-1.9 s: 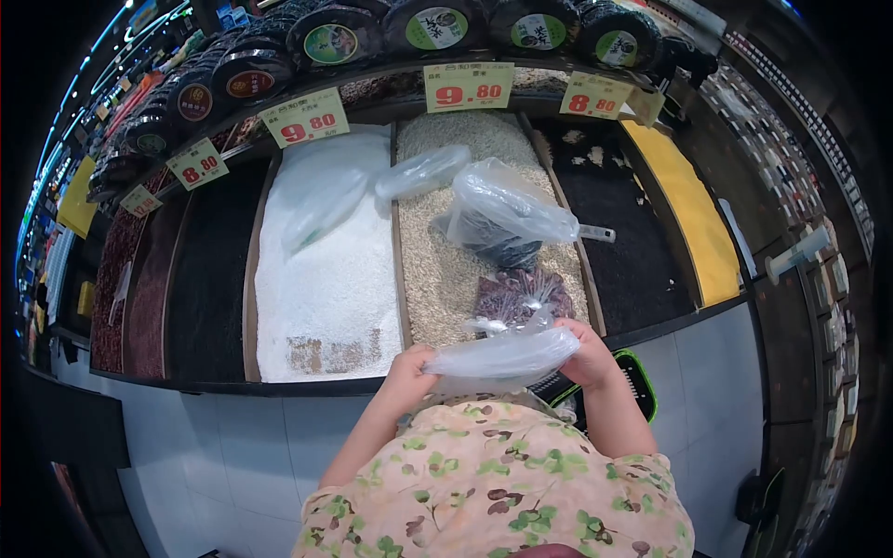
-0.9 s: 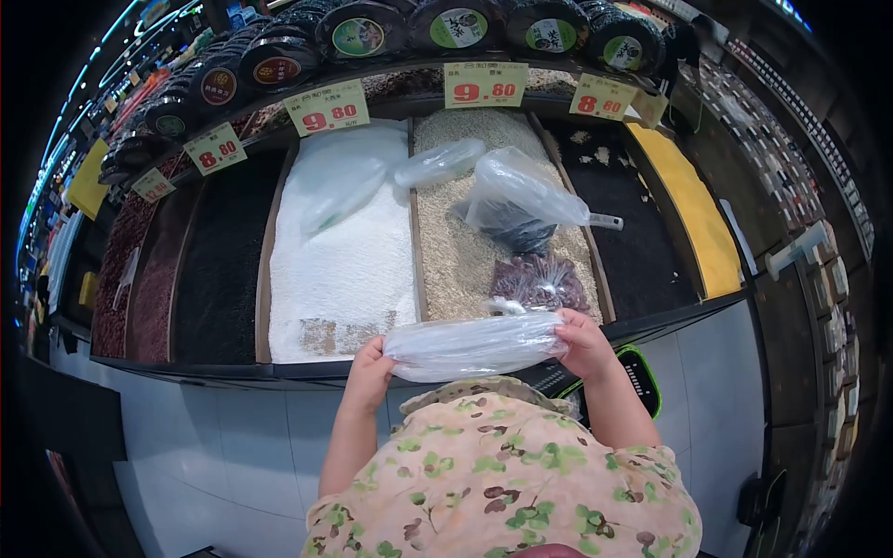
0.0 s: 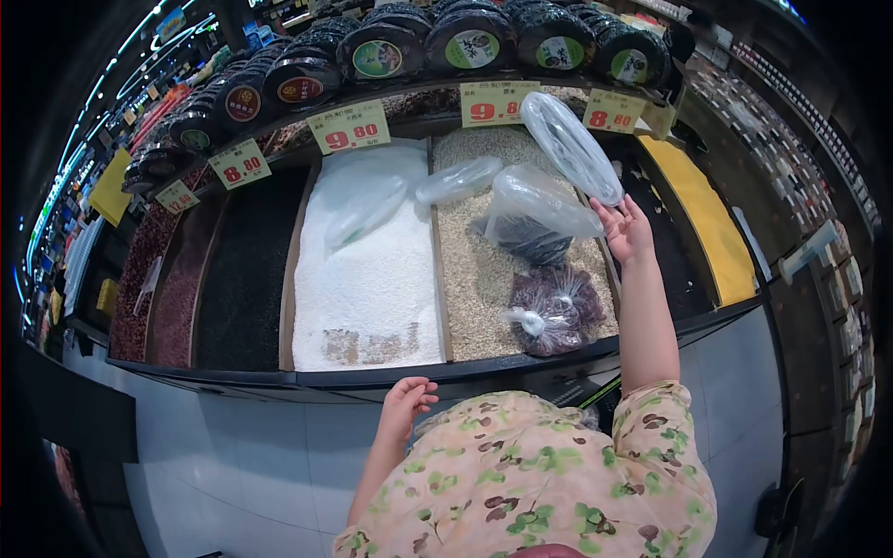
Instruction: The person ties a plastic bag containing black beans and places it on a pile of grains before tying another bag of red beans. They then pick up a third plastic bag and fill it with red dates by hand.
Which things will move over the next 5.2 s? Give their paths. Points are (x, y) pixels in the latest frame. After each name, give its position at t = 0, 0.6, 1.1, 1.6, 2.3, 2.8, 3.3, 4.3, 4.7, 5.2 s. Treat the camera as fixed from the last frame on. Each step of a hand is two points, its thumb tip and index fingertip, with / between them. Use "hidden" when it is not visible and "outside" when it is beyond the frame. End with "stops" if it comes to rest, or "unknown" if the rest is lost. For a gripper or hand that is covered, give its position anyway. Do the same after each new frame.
empty clear plastic bag: (571, 146) (578, 186) (578, 186) (578, 186) (578, 186) (578, 186) (578, 186) hidden hidden hidden
plastic bag of red beans: (544, 325) (544, 325) (544, 325) (544, 325) (554, 306) (555, 277) (505, 321) (272, 475) (283, 526) (220, 473)
plastic bag of red dates: (573, 299) (573, 299) (573, 299) (573, 299) (573, 299) (555, 286) (588, 274) (365, 337) (264, 371) (211, 352)
left hand: (420, 386)/(425, 381) (450, 392)/(454, 389) (484, 391)/(487, 388) (508, 365)/(506, 358) (543, 317)/(545, 322) (540, 298)/(539, 303) (492, 341)/(492, 340) (277, 481)/(281, 478) (279, 530)/(282, 527) (223, 485)/(227, 483)
right hand: (625, 199)/(608, 194) (584, 321)/(586, 309) (556, 352)/(562, 322) (566, 339)/(567, 318) (577, 309)/(572, 286) (575, 307)/(573, 286) (597, 261)/(593, 252) (356, 325)/(356, 308) (248, 357)/(248, 349) (197, 333)/(201, 335)

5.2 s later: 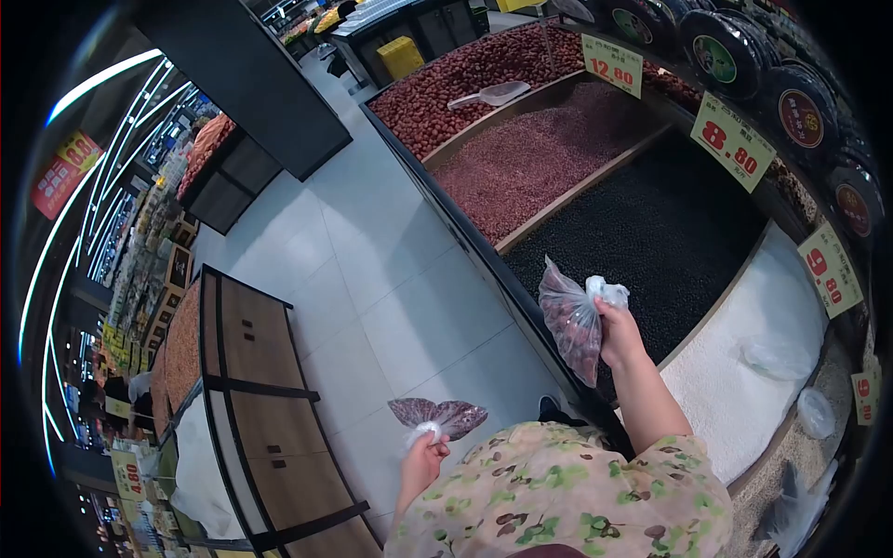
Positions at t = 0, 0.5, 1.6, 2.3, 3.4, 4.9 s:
plastic bag of red beans: (437, 417) (404, 345) (415, 194) (473, 156) stops
plastic bag of red dates: (576, 318) (536, 264) (496, 172) (473, 167) (441, 162) (424, 149)
left hand: (428, 436)/(433, 433) (391, 342)/(395, 340) (400, 185)/(399, 183) (445, 134)/(453, 130) (427, 157)/(431, 148) (398, 116)/(410, 120)
right hand: (596, 299)/(588, 292) (546, 240)/(543, 237) (507, 148)/(507, 151) (471, 149)/(479, 149) (435, 159)/(442, 156) (434, 156)/(439, 153)

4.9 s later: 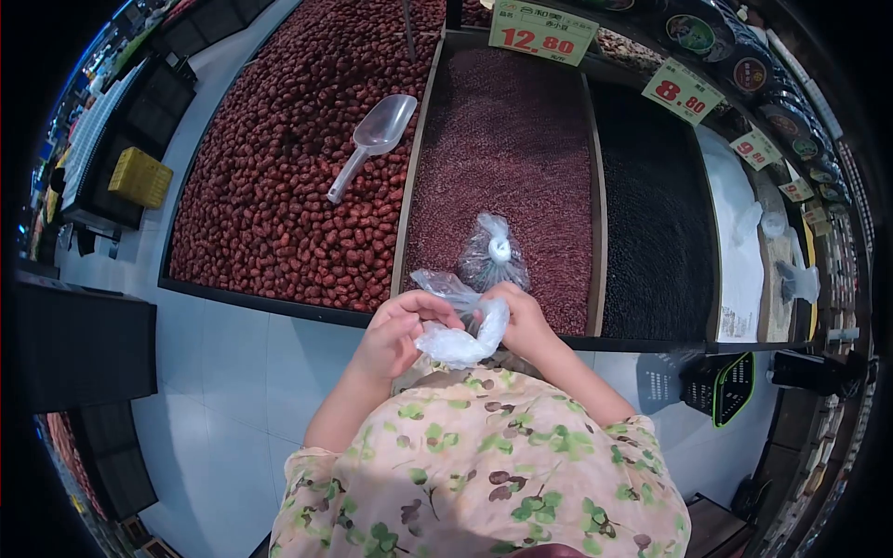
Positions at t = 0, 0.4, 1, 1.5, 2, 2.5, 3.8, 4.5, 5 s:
plastic bag of red dates: (458, 318) (457, 319) (489, 310) (458, 294) (445, 317) (443, 327) (465, 316) (436, 331) (391, 328)
left hand: (421, 319)/(450, 308) (469, 328)/(474, 307) (427, 291)/(432, 293) (467, 324)/(464, 296) (440, 326)/(444, 319) (423, 348)/(426, 316) (419, 355)/(423, 319) (378, 325)/(396, 316) (299, 342)/(351, 307)
right hand: (482, 315)/(482, 303) (489, 325)/(483, 298) (548, 299)/(538, 294) (479, 348)/(478, 336) (470, 337)/(476, 332) (490, 314)/(485, 315) (523, 299)/(515, 293) (508, 321)/(509, 294) (472, 302)/(471, 269)

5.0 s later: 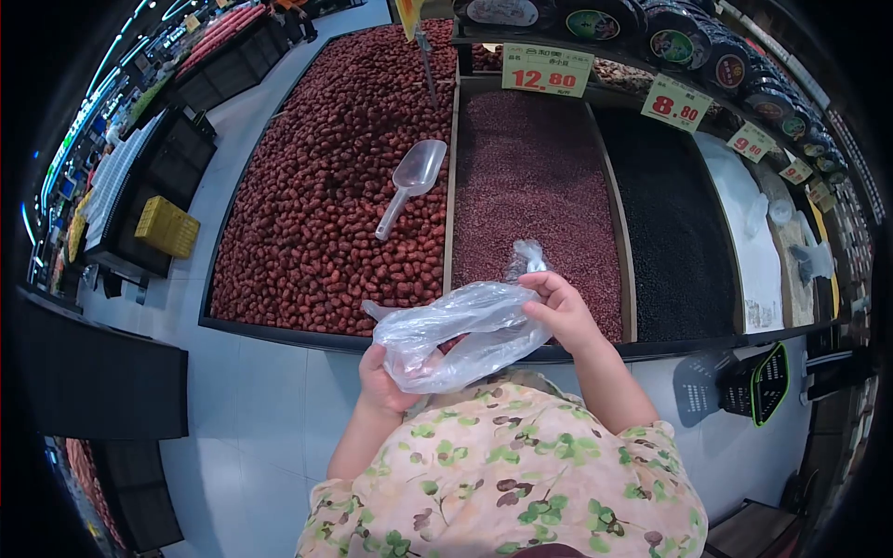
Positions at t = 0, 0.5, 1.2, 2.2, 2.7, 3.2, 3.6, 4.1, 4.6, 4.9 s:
plastic bag of red dates: (458, 335) (409, 280) (307, 254) (319, 160) (341, 156) (320, 148) (314, 129) (286, 175) (346, 202) (379, 258)
left hand: (376, 348)/(422, 317) (341, 325)/(364, 294) (264, 274)/(276, 249) (233, 129)/(238, 122) (319, 193)/(313, 192) (264, 116)/(266, 122) (243, 79)/(249, 81) (271, 204)/(278, 187) (320, 237)/(332, 214) (339, 236)/(355, 228)
right hand: (525, 308)/(520, 281) (448, 350)/(428, 294) (333, 242)/(325, 247) (357, 130)/(348, 133) (382, 152)/(372, 155) (361, 154)/(360, 153) (351, 143)/(348, 145) (311, 166)/(314, 145) (339, 267)/(321, 256) (396, 304)/(386, 273)

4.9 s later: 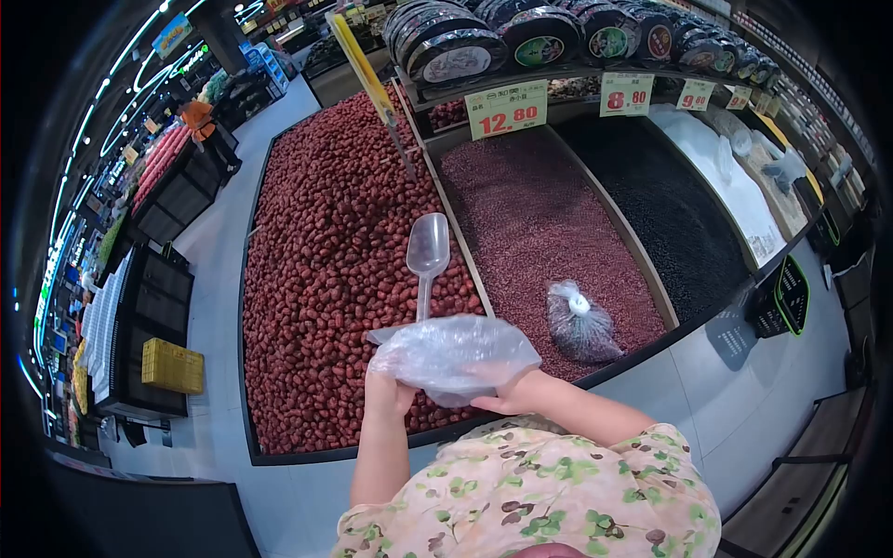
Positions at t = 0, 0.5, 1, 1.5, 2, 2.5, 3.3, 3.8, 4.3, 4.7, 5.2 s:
plastic bag of red beans: (580, 322) (580, 322) (580, 322) (580, 322) (580, 322) (580, 322) (580, 322) (570, 324) (568, 327) (579, 337) (589, 338)
plastic bag of red dates: (455, 356) (568, 346) (528, 345) (537, 350) (546, 351) (562, 359) (370, 249) (418, 225) stops
left hand: (401, 347)/(411, 333) (603, 405)/(600, 384) (501, 336)/(517, 311) (523, 347)/(519, 330) (497, 350)/(499, 342) (542, 369)/(536, 362) (374, 321)/(381, 312) (421, 369)/(430, 361) (538, 358)/(540, 344) (577, 354)/(580, 338) (600, 344)/(593, 341)
right hand: (480, 390)/(463, 366) (568, 360)/(565, 320) (601, 344)/(593, 329) (621, 347)/(615, 343) (637, 347)/(638, 349) (637, 344)/(635, 344) (612, 341)/(615, 321) (574, 313)/(578, 298) (585, 350)/(579, 337) (594, 353)/(590, 342) (602, 335)/(596, 331)

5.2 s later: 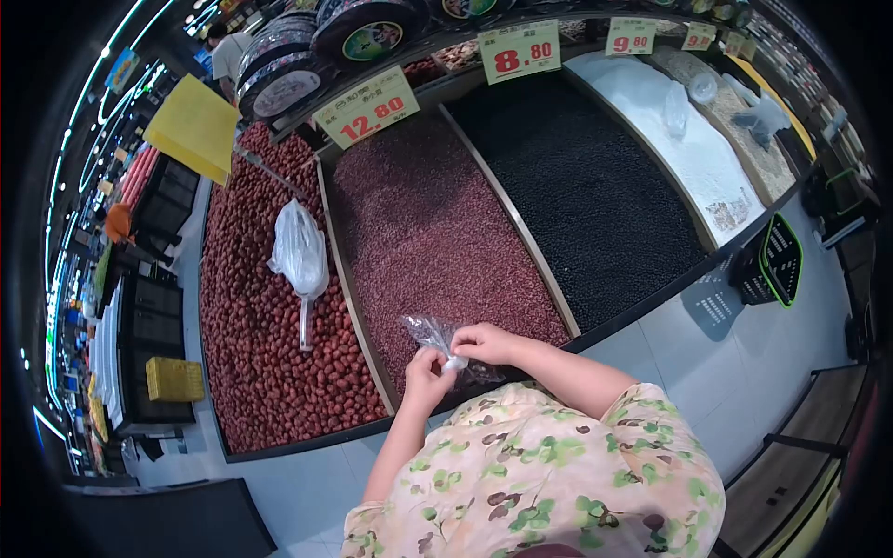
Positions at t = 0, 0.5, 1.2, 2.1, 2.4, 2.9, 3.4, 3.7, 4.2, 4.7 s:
plastic bag of red beans: (453, 356) (442, 347) (450, 347) (450, 344) (450, 356) (444, 353) (456, 342) (453, 342) (461, 326) (444, 326)
left hand: (453, 368)/(442, 365) (452, 364)/(446, 355) (423, 356)/(424, 355) (443, 378)/(445, 369) (452, 382)/(452, 360) (419, 366)/(428, 355) (443, 396)/(437, 382) (409, 375)/(412, 363) (407, 342)/(421, 330) (378, 337)/(384, 325)
right hand: (458, 357)/(454, 351) (461, 358)/(455, 351) (491, 361)/(472, 360) (453, 363)/(444, 350) (476, 392)/(454, 367) (479, 345)/(474, 336) (487, 284)/(485, 281) (488, 274)/(484, 274) (483, 338)/(472, 315) (480, 363)/(476, 355)

